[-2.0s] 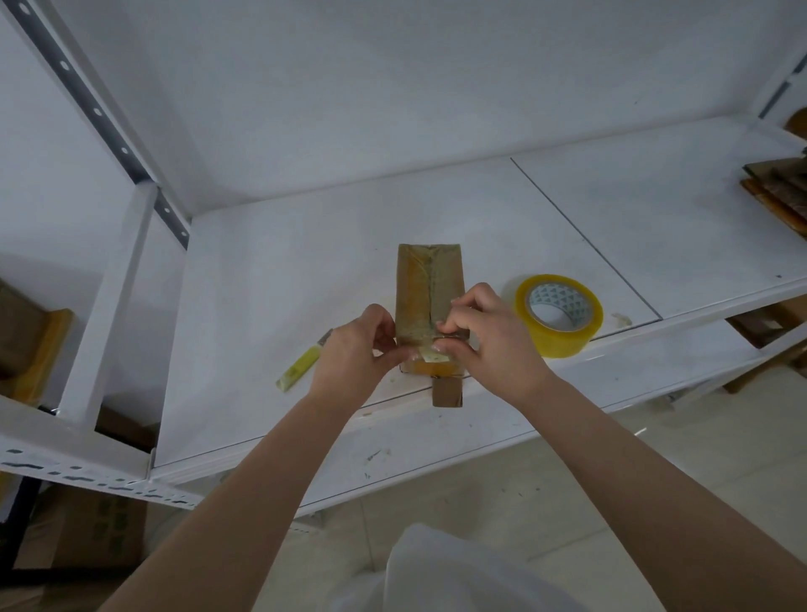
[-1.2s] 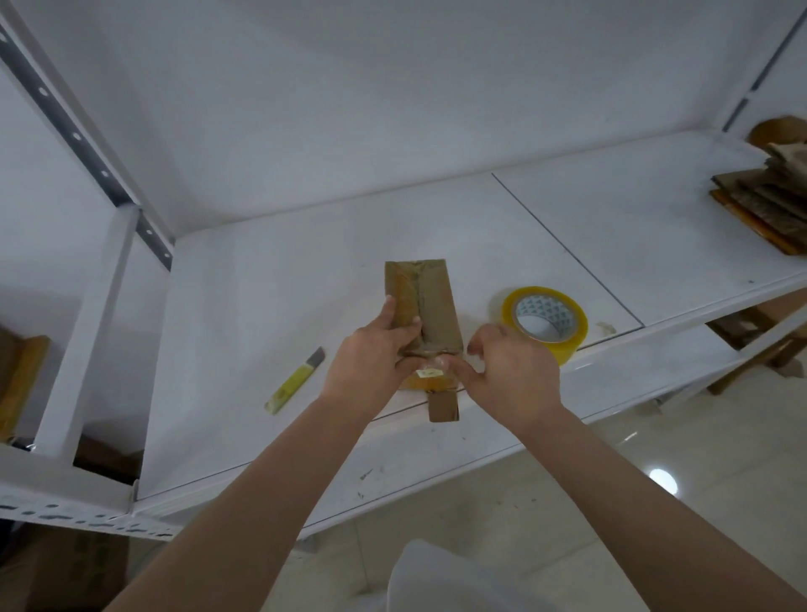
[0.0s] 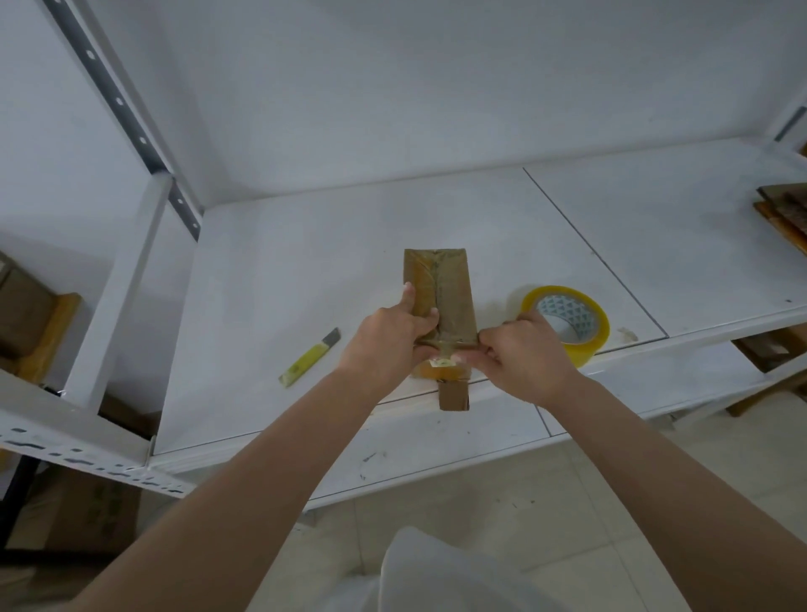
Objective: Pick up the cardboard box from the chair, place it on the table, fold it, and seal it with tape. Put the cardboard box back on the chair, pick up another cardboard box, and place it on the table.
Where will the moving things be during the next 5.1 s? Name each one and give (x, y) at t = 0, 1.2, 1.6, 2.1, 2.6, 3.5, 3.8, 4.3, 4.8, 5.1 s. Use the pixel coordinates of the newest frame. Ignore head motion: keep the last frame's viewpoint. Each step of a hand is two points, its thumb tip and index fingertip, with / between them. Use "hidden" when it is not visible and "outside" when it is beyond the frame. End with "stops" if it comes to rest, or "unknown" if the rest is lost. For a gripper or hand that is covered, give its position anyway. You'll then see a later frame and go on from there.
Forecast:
small narrow cardboard box: (439, 313) (432, 313) (428, 283) (382, 298) (288, 237) (241, 212) (245, 211) (245, 211) hidden hidden
left hand: (438, 343)/(439, 305) (460, 313)/(443, 263) (380, 277)/(389, 243) (340, 258)/(347, 295) (241, 238)/(243, 251) (212, 178)/(193, 181) (258, 103)/(252, 103) (551, 172)/(547, 156) outside outside
right hand: (453, 347)/(487, 358) (522, 310)/(518, 316) (465, 289)/(466, 332) (425, 255)/(417, 254) (335, 201)/(340, 198) (278, 187)/(273, 166) (290, 110)/(288, 84) (585, 195)/(591, 170) outside outside

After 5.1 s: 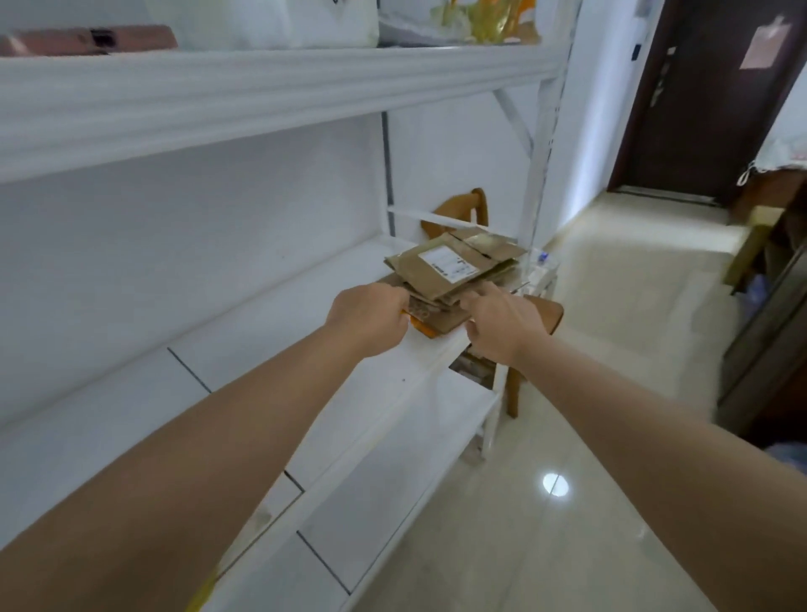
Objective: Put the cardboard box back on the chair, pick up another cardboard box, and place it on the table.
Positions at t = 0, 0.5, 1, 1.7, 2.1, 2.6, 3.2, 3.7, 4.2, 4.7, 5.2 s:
larger cardboard box with white label: (451, 262) (452, 258) (448, 270) (414, 250) (406, 289) (351, 292) (290, 284) (387, 246) (360, 294) (19, 536) outside
flattened cardboard box with blue-and-white label: hidden hidden hidden (444, 284) (444, 284) (373, 360) (375, 321) (463, 262) stops
left hand: (405, 305)/(401, 300) (423, 269)/(411, 265) (434, 287)/(392, 267) (366, 250)/(339, 261) (342, 293)/(326, 301) (301, 306)/(301, 315) (239, 312)/(239, 319) (337, 256)/(323, 265) (283, 293)/(260, 296) outside outside
right hand: (463, 318)/(464, 302) (481, 259)/(484, 257) (469, 253)/(496, 237) (440, 205)/(482, 188) (475, 234)/(486, 238) (411, 327)/(420, 334) (409, 278)/(408, 275) (489, 210)/(506, 208) (399, 238)/(410, 261) (153, 379)/(179, 409) outside

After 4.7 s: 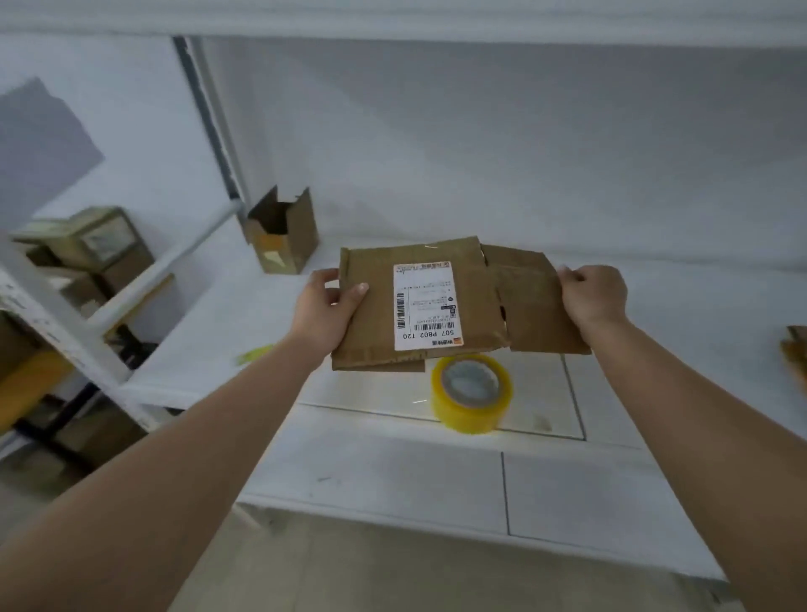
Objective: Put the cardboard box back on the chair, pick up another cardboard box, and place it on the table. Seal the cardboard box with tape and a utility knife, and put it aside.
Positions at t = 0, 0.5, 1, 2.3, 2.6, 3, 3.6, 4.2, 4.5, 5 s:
larger cardboard box with white label: (451, 305) (327, 244) (300, 253) (342, 323) (334, 331) (327, 331) (332, 333) (334, 335) (328, 333) (270, 312)
yellow roll of packing tape: (470, 390) (470, 390) (470, 390) (470, 390) (470, 390) (470, 390) (458, 388) (473, 349) (363, 287) (339, 292)
left hand: (363, 279)/(341, 269) (265, 236)/(258, 239) (271, 237)/(264, 225) (320, 293)/(328, 261) (309, 291)/(325, 278) (315, 297)/(323, 288) (345, 324)/(367, 293) (345, 323)/(365, 292) (347, 320)/(358, 286) (292, 239)/(327, 271)
right hand: (562, 269)/(564, 303) (434, 208)/(426, 241) (393, 234)/(376, 232) (409, 314)/(424, 286) (414, 321)/(397, 309) (409, 307)/(392, 306) (459, 360)/(460, 348) (446, 350)/(457, 351) (336, 279)/(357, 292) (300, 278)/(334, 295)

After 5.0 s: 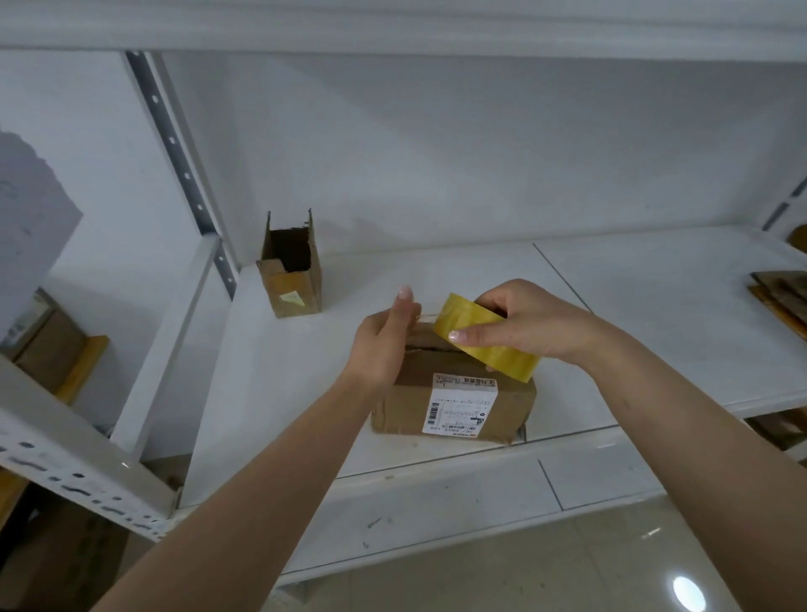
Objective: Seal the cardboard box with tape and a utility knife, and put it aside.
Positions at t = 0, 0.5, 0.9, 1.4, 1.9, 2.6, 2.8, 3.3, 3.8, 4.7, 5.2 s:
larger cardboard box with white label: (451, 389) (451, 389) (451, 389) (451, 389) (451, 389) (451, 389) (451, 389) (451, 389) (454, 377) (460, 381) (474, 380)
yellow roll of packing tape: (487, 337) (489, 329) (487, 324) (487, 331) (478, 333) (495, 316) (492, 327) (488, 332) (483, 331) (484, 329) (613, 352)
left hand: (408, 286)/(428, 311) (426, 276)/(424, 337) (434, 288)/(418, 319) (406, 280)/(407, 316) (409, 296)/(404, 320) (376, 295)/(375, 315) (359, 292)/(360, 312) (352, 339)/(350, 360) (368, 353)/(392, 392) (463, 397)/(423, 299) (465, 409)/(438, 304)
right hand: (444, 332)/(474, 341) (447, 331)/(472, 334) (455, 320)/(470, 327) (466, 292)/(469, 304) (481, 310)/(468, 318) (467, 281)/(469, 287) (452, 287)/(463, 303) (426, 299)/(443, 304) (422, 300)/(439, 300) (461, 288)/(458, 304) (520, 324)/(579, 327)

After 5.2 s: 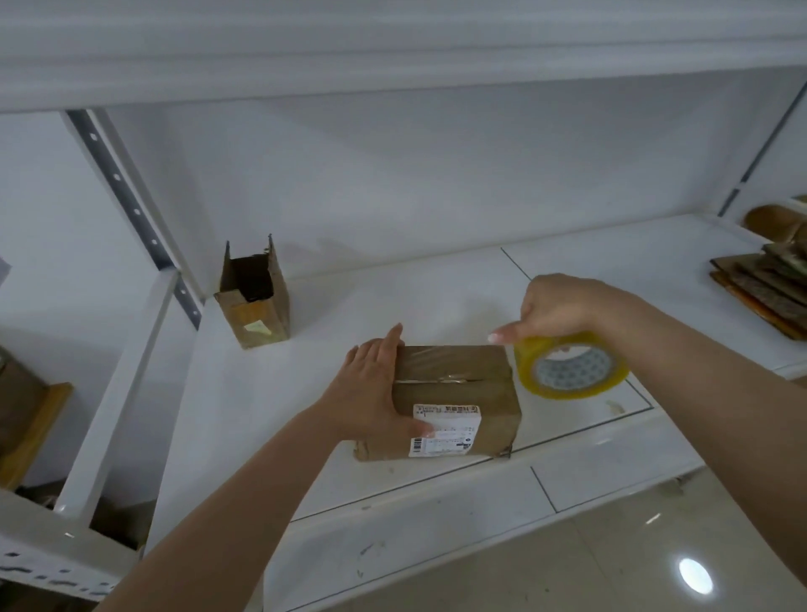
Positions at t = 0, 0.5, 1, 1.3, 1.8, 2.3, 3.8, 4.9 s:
larger cardboard box with white label: (438, 401) (445, 404) (446, 405) (437, 405) (427, 381) (415, 390) (394, 401) (404, 404)
yellow roll of packing tape: (570, 361) (585, 401) (569, 420) (559, 424) (558, 425) (532, 422) (560, 474) (540, 518)
yellow utility knife: (305, 447) (305, 447) (305, 447) (305, 447) (305, 447) (305, 447) (462, 381) (461, 404)
left hand: (436, 429)/(401, 323) (436, 431)/(406, 327) (436, 421)/(430, 333) (434, 423)/(445, 372) (462, 418)/(494, 367) (310, 393)/(286, 374) (467, 372)/(461, 405) (477, 410)/(460, 429)
right hand: (482, 338)/(541, 335) (512, 362)/(551, 375) (513, 368)/(532, 391) (502, 369)/(523, 390) (508, 371)/(526, 393) (485, 374)/(493, 378) (490, 432)/(515, 427) (502, 451)/(505, 456)

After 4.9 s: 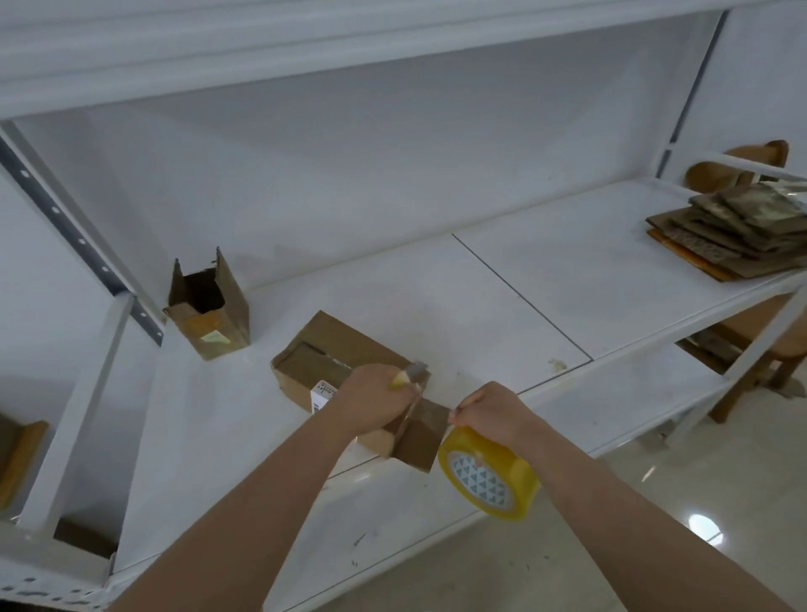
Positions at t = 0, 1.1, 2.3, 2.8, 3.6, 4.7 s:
larger cardboard box with white label: (351, 385) (334, 383) stops
yellow roll of packing tape: (487, 472) (488, 398) (431, 387) (404, 397) (379, 371) (459, 426)
yellow utility knife: (403, 377) (405, 334) (236, 386) hidden hidden hidden
left hand: (417, 380)/(403, 400) (434, 319)/(429, 350) (253, 383)/(255, 389) (316, 310)/(335, 358) (324, 314)/(305, 345) (273, 374)/(254, 403)
right hand: (447, 416)/(453, 421) (452, 341)/(445, 344) (380, 337)/(378, 341) (351, 342)/(348, 348) (357, 321)/(360, 331) (398, 387)/(424, 389)

